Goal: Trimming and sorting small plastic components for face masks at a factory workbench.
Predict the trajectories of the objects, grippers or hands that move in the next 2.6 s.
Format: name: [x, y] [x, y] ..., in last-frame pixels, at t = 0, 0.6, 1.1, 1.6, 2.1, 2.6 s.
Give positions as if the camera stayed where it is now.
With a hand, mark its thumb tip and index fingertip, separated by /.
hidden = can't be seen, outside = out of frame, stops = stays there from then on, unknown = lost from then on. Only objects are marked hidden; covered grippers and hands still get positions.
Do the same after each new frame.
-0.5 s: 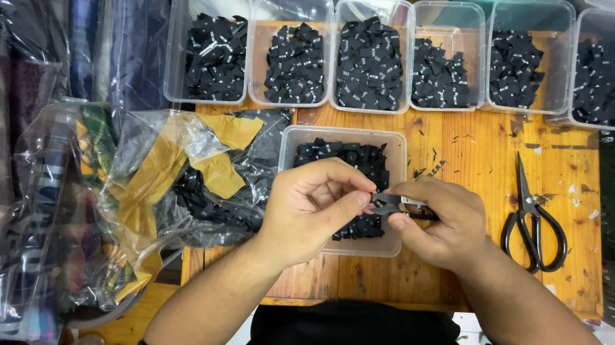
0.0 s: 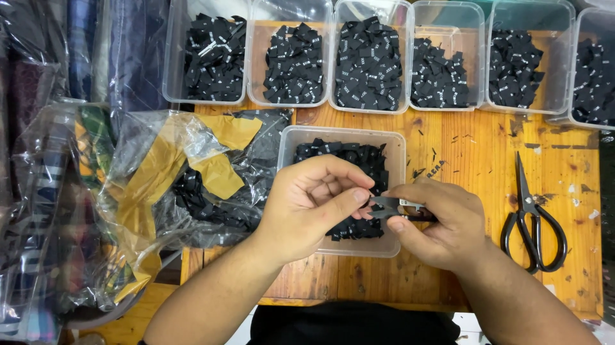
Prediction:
small black thread snips: [403, 209] [402, 207] [414, 191] [421, 185] [416, 185] [416, 188]
left hand: [365, 195]/[370, 186] [366, 197]/[367, 191] [340, 197]/[354, 197] [332, 205]/[349, 205] [335, 206]/[347, 209] [347, 217]/[357, 221]
right hand: [390, 220]/[389, 198] [390, 216]/[387, 199] [406, 202]/[399, 187] [416, 190]/[405, 174] [411, 190]/[401, 175] [410, 194]/[401, 179]

